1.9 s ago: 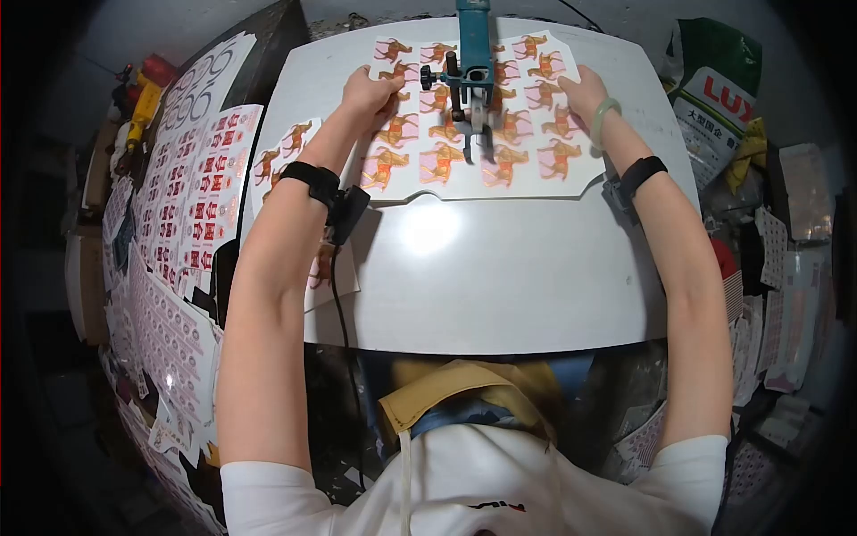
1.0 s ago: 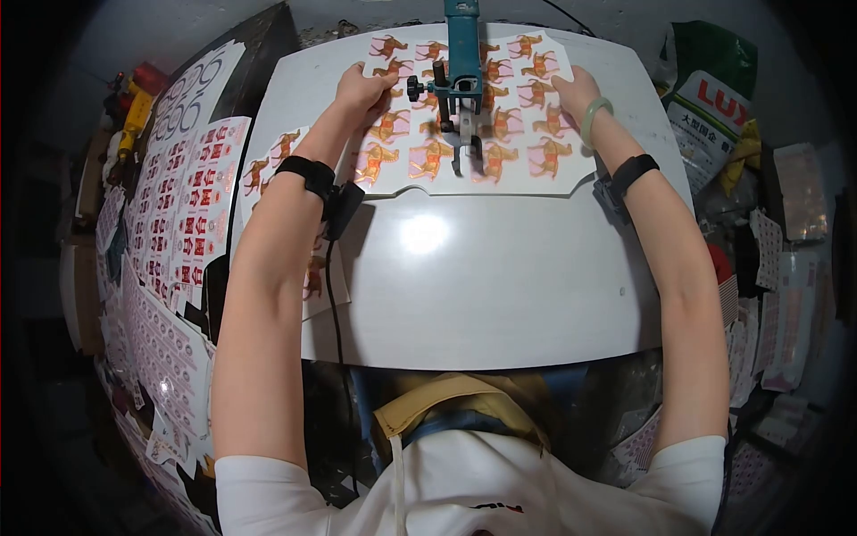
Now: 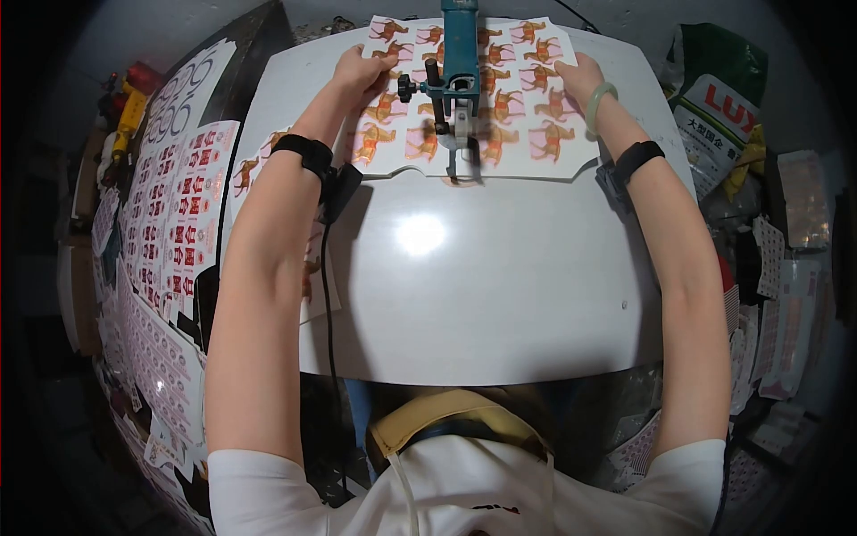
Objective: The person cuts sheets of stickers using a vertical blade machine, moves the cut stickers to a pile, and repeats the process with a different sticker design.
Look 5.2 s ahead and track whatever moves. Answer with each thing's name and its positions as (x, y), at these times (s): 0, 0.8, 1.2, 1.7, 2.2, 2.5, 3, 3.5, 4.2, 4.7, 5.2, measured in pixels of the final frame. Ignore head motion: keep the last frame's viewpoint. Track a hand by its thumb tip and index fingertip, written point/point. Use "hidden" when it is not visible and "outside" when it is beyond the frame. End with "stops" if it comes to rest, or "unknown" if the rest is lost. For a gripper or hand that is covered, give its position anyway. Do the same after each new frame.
stack of horse sticker sheets: (471, 99) (477, 73) (618, 88) outside (358, 355) (380, 418) (574, 477) (721, 484) (736, 394) (699, 399) (699, 399)
narrow stack of horse sticker sheets: hidden hidden (309, 56) (205, 179) (283, 224) (295, 226) (296, 319) (676, 396) hidden hidden hidden
narrow stack of horse sticker sheets: (254, 166) (254, 166) (254, 166) (254, 166) (254, 166) (254, 166) (327, 319) (676, 396) hidden hidden hidden
sheets of round pink stickers: (161, 364) (161, 364) (161, 364) (161, 364) (161, 364) (161, 364) (161, 364) (161, 364) (161, 364) (161, 364) (141, 384)
left hand: (396, 58)/(375, 53) (400, 35)/(386, 34) (283, 15)/(270, 14) (154, 149)/(162, 141) (254, 206)/(235, 208) (265, 210)/(262, 213) (229, 326)/(233, 300) (690, 386)/(691, 331) (592, 399)/(602, 363) unknown
right hand: (556, 63)/(558, 63) (562, 48)/(565, 48) (654, 77)/(650, 72) (675, 181)/(658, 138) (456, 217)/(467, 185) (471, 298)/(477, 272) (622, 326)/(621, 289) (722, 436)/(714, 399) (726, 307)/(721, 294) unknown

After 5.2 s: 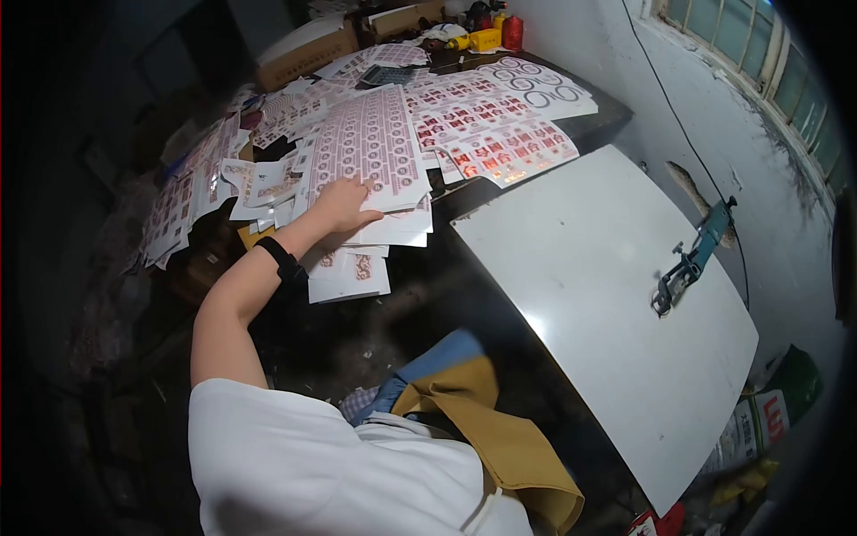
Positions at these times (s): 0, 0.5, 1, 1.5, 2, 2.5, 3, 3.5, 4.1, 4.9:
stack of red Chinese-character sticker sheets: (485, 130) (485, 130) (485, 130) (480, 114) (473, 119) (483, 115) (481, 73) (494, 133) (632, 183) (720, 263)

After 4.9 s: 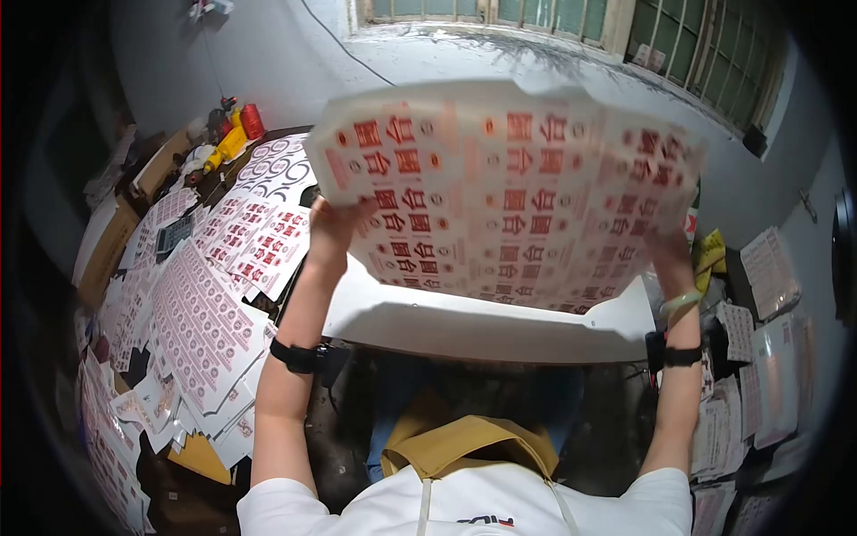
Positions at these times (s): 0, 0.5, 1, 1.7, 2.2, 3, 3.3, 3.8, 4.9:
stack of red Chinese-character sticker sheets: (506, 198) (513, 215) (511, 223) (523, 220) (511, 198) (519, 197) (522, 194) (520, 200) (517, 333)
left hand: (375, 210)/(370, 189) (394, 219)/(378, 198) (386, 236)/(375, 216) (397, 237)/(395, 219) (409, 236)/(401, 212) (402, 216)/(393, 192) (399, 215)/(390, 197) (394, 235)/(383, 218) (408, 302)/(407, 295)
right hand: (643, 233)/(642, 216) (618, 259)/(620, 235) (624, 268)/(624, 244) (630, 262)/(628, 246) (629, 256)/(627, 242) (626, 252)/(629, 236) (630, 260)/(631, 240) (629, 267)/(634, 248) (619, 333)/(616, 320)

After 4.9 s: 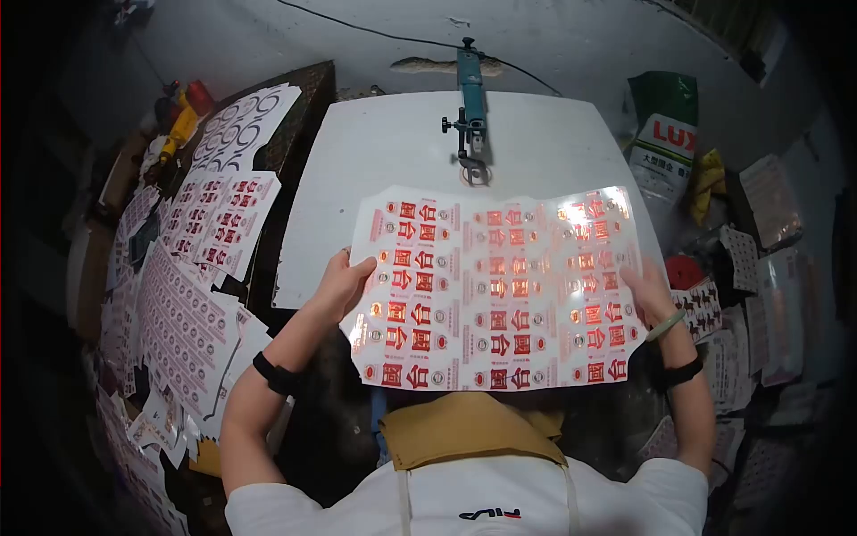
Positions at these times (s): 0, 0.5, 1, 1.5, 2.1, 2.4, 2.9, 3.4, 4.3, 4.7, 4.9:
stack of red Chinese-character sticker sheets: (498, 292) (507, 271) (507, 262) (504, 258) (504, 251) (501, 249) (500, 244) (500, 238) (497, 227) (496, 222) (496, 219)
left hand: (374, 258)/(374, 249) (389, 237)/(393, 234) (392, 227)/(395, 225) (393, 224)/(395, 222) (394, 216)/(397, 216) (395, 213)/(398, 214) (394, 209)/(393, 214) (396, 202)/(396, 204) (396, 180)/(394, 184) (403, 173)/(391, 173) (402, 170)/(383, 170)
right hand: (624, 270)/(618, 254) (625, 247)/(621, 230) (621, 238)/(616, 224) (618, 237)/(614, 225) (616, 229)/(613, 215) (613, 230)/(610, 219) (611, 226)/(609, 216) (609, 221)/(608, 211) (605, 220)/(605, 208) stops

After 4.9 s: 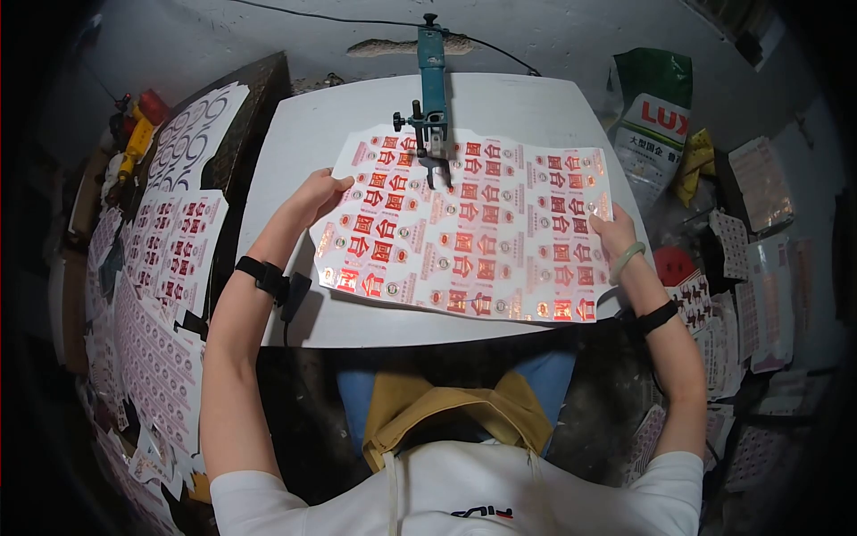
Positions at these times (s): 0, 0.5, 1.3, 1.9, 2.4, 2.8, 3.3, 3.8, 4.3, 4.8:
stack of red Chinese-character sticker sheets: (466, 228) (467, 218) (466, 198) (466, 185) (467, 178) (469, 172) (470, 162) (471, 157) (473, 147) (473, 139)
left hand: (353, 179)/(336, 177) (355, 168)/(346, 169) (356, 155)/(353, 158) (361, 144)/(360, 147) (364, 132)/(363, 136) (370, 127)/(355, 128) (373, 119)/(361, 120) (377, 113)/(374, 114) (382, 104)/(380, 105) (383, 99)/(378, 101)
right hand: (590, 217)/(590, 203) (590, 205)/(590, 194) (586, 181)/(588, 170) (584, 170)/(584, 159) (583, 165)/(584, 155) (583, 159)/(584, 151) (584, 153)/(585, 146) (584, 148)/(587, 141) (583, 141)/(586, 133) (580, 129)/(581, 122)

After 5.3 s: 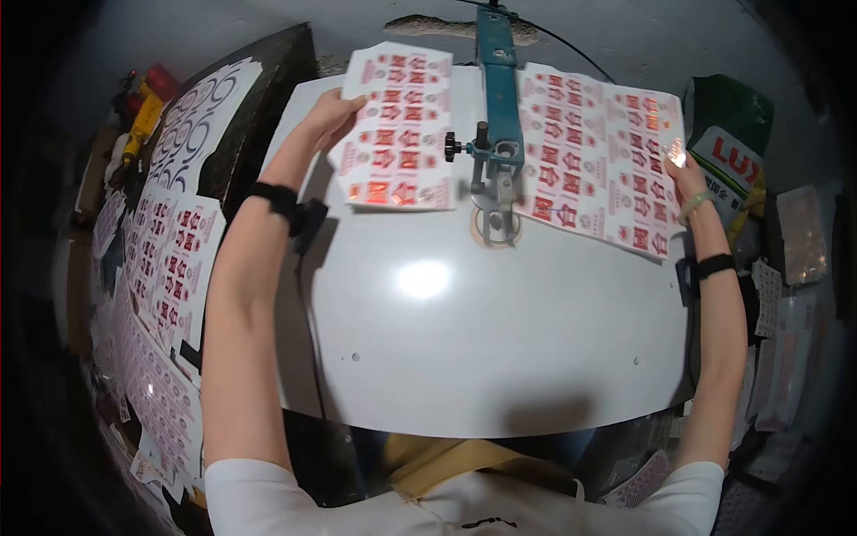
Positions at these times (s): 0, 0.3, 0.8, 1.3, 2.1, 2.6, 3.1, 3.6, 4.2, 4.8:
stack of red Chinese-character sticker sheets: (600, 158) (666, 205) (657, 241) (581, 229) (564, 175) (567, 235) (488, 398) (496, 369) (491, 351) (483, 341)
narrow stack of red Chinese-character stickers: (396, 129) (316, 194) (248, 287) stops
left hand: (368, 98)/(365, 99) (276, 180)/(261, 159) (439, 306)/(421, 220) (374, 273)/(361, 224) (377, 222)/(354, 168) (343, 284)/(345, 235) (389, 364)/(385, 346) (391, 323)/(391, 320) (379, 299)/(381, 301) (376, 296)/(382, 287)
right hand: (665, 159)/(666, 147) (740, 228)/(741, 209) (747, 302)/(760, 279) (709, 290)/(729, 225) (701, 231)/(722, 184) (708, 280)/(728, 230) (593, 378)/(599, 347) (597, 335)/(599, 312) (595, 331)/(592, 290) (585, 323)/(586, 286)

